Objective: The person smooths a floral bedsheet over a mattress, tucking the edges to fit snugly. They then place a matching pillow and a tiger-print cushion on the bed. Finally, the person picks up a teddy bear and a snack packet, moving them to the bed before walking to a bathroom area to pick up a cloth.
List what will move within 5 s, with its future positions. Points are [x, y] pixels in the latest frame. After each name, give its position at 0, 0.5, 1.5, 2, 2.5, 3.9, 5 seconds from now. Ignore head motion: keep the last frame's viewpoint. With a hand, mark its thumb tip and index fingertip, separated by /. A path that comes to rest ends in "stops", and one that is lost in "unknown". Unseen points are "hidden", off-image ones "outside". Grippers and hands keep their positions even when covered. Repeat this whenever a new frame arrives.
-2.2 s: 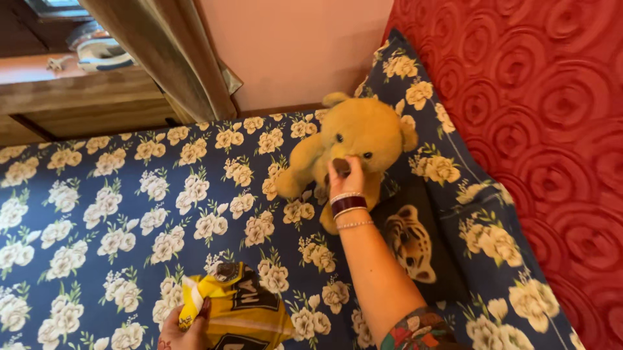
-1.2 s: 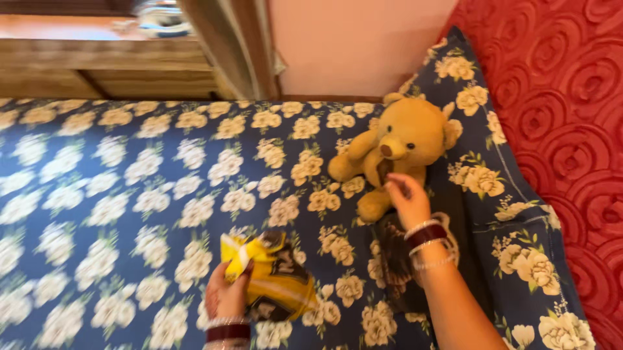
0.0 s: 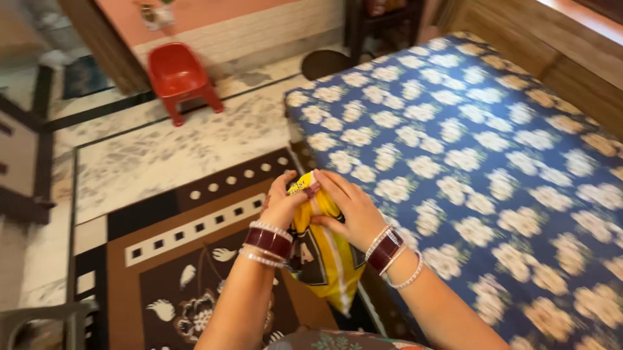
yellow and black plastic packet: [323, 248] [147, 190] [11, 40] outside outside outside outside
left hand: [308, 194]/[296, 177] [110, 148]/[82, 140] outside outside outside outside outside
right hand: [315, 223]/[319, 172] [124, 164]/[120, 134] [1, 22]/[6, 14] outside outside outside outside

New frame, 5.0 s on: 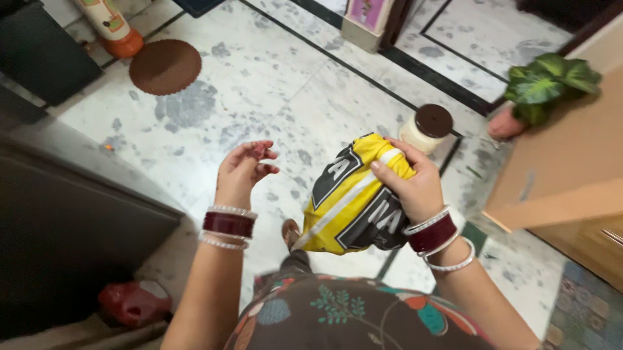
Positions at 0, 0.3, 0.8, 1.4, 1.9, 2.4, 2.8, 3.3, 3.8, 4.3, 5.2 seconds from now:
yellow and black plastic packet: [355, 197] [320, 63] outside outside outside outside outside outside outside outside outside
left hand: [259, 152]/[267, 148] [237, 38]/[246, 39] outside outside outside outside outside outside outside outside outside
right hand: [377, 169]/[383, 144] [340, 42]/[347, 25] outside outside outside outside outside outside outside outside outside

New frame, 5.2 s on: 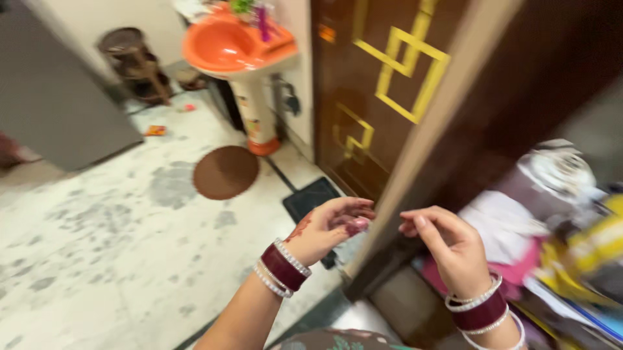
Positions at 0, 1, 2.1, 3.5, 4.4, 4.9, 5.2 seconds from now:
left hand: [359, 225]/[369, 203] [114, 99]/[123, 97] [127, 18]/[134, 20] [107, 8]/[113, 7] [164, 47]/[166, 47] [190, 66]/[190, 67] [197, 76]/[201, 78]
right hand: [420, 220]/[405, 218] [181, 71]/[177, 78] outside outside [185, 55]/[185, 59] [206, 76]/[212, 77] [208, 73]/[212, 72]

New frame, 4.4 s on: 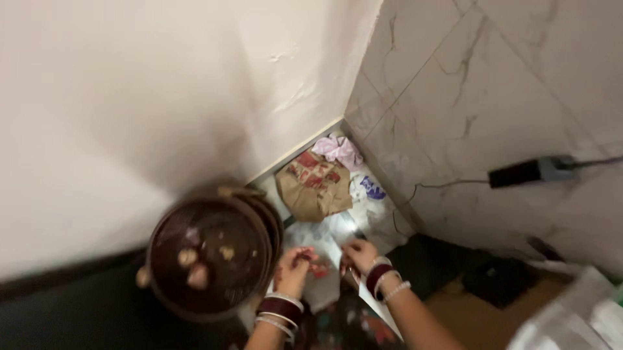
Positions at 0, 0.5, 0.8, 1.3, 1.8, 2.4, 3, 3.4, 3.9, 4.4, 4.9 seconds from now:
brown paper bag with red print: [313, 186] [313, 186] [313, 186] [320, 202] [347, 233] [366, 290] outside outside outside outside outside
pink and white cloth: [338, 150] [338, 150] [338, 150] [342, 154] [354, 150] outside hidden hidden hidden hidden hidden
left hand: [307, 258]/[309, 251] [328, 219]/[325, 214] [333, 217]/[337, 216] [338, 223]/[335, 218] [325, 224]/[325, 219] [336, 306]/[336, 303] outside outside outside outside outside
right hand: [346, 249]/[343, 253] [353, 220]/[359, 213] [343, 190]/[347, 179] [351, 164]/[356, 165] [395, 164]/[390, 166] outside unknown

